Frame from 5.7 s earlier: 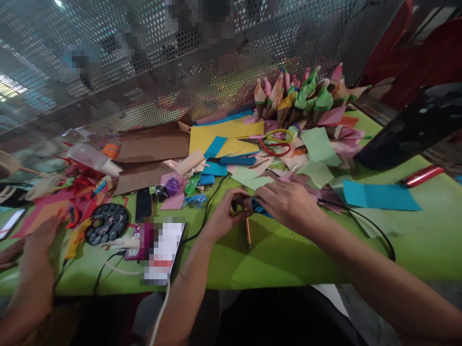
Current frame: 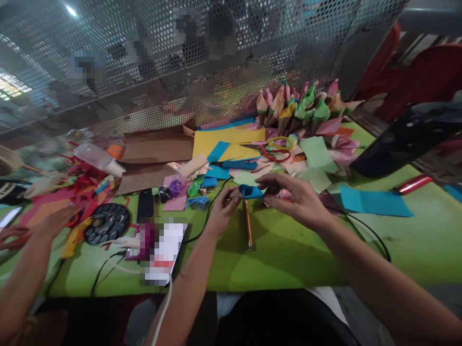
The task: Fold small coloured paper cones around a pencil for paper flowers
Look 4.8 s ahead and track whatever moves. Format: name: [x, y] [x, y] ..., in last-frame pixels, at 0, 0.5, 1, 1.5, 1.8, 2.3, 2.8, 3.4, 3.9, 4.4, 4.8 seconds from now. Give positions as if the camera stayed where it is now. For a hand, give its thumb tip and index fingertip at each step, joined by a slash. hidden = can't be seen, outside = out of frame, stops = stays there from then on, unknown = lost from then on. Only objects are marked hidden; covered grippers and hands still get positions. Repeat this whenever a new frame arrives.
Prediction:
left hand: [242, 196]/[240, 189] [243, 196]/[240, 190] [255, 206]/[247, 201] [254, 206]/[242, 201] [252, 205]/[242, 202] [246, 208]/[243, 204] stops
right hand: [265, 198]/[256, 186] [258, 195]/[254, 186] [258, 191]/[254, 170] [256, 193]/[256, 187] [256, 192]/[261, 194] [256, 193]/[263, 200] [256, 194]/[264, 200] [257, 195]/[262, 200] [257, 194]/[263, 200] stops

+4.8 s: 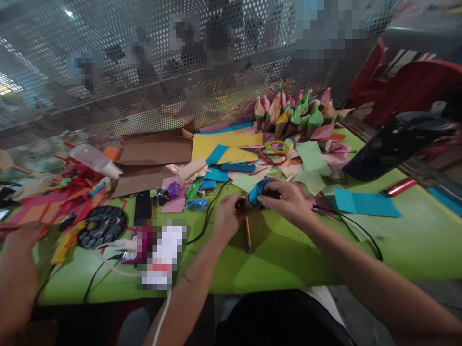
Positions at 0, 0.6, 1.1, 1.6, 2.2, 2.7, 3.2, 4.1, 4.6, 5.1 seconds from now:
blue and brown paper cone: [254, 195] [255, 194] [256, 193] [258, 193] [248, 188] [252, 189] [253, 187] [252, 187] stops
left hand: [246, 209]/[245, 206] [244, 208]/[243, 207] [243, 205]/[247, 193] [241, 205]/[250, 190] [236, 203]/[240, 187] stops
right hand: [258, 196]/[265, 202] [258, 200]/[262, 204] [257, 197]/[264, 200] [256, 195]/[263, 197] [260, 189]/[261, 187] [258, 194]/[259, 197] [256, 195]/[260, 199] [252, 195]/[253, 198] [249, 197]/[251, 199] [251, 195]/[252, 193]

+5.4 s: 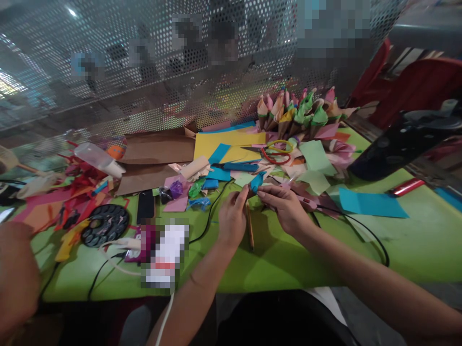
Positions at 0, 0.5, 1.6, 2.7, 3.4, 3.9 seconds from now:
blue and brown paper cone: [254, 185] [258, 188] [263, 208] stops
left hand: [240, 202]/[248, 186] [245, 203]/[248, 190] [250, 210]/[249, 198] stops
right hand: [255, 195]/[257, 192] [259, 191]/[259, 196] [260, 200]/[264, 201] [265, 198]/[266, 203] stops

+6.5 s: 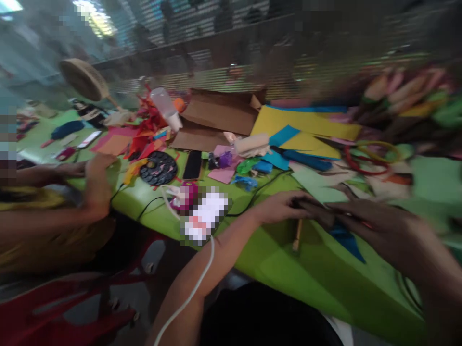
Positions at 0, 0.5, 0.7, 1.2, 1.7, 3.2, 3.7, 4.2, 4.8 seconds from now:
blue and brown paper cone: [336, 227] [333, 204] [334, 204] [331, 201] [328, 201] [326, 192] [329, 185] stops
left hand: [318, 219]/[321, 208] [317, 204]/[311, 191] [316, 204]/[310, 191] [314, 204]/[306, 190] [310, 208]/[312, 191] [318, 197]/[316, 192] [322, 198]/[313, 187] [324, 201]/[314, 190] [324, 203]/[313, 191]

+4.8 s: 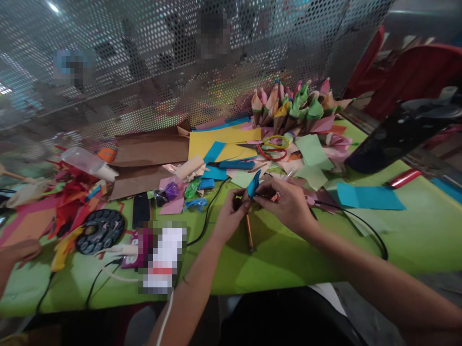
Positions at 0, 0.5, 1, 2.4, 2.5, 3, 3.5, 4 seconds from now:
left hand: [253, 202]/[246, 194] [245, 197]/[242, 193] [246, 198]/[242, 192] [246, 198]/[242, 193] [246, 198]/[242, 193] [242, 195]/[242, 192] stops
right hand: [256, 196]/[257, 196] [255, 194]/[251, 193] [251, 198]/[250, 194] [249, 201]/[247, 203] stops

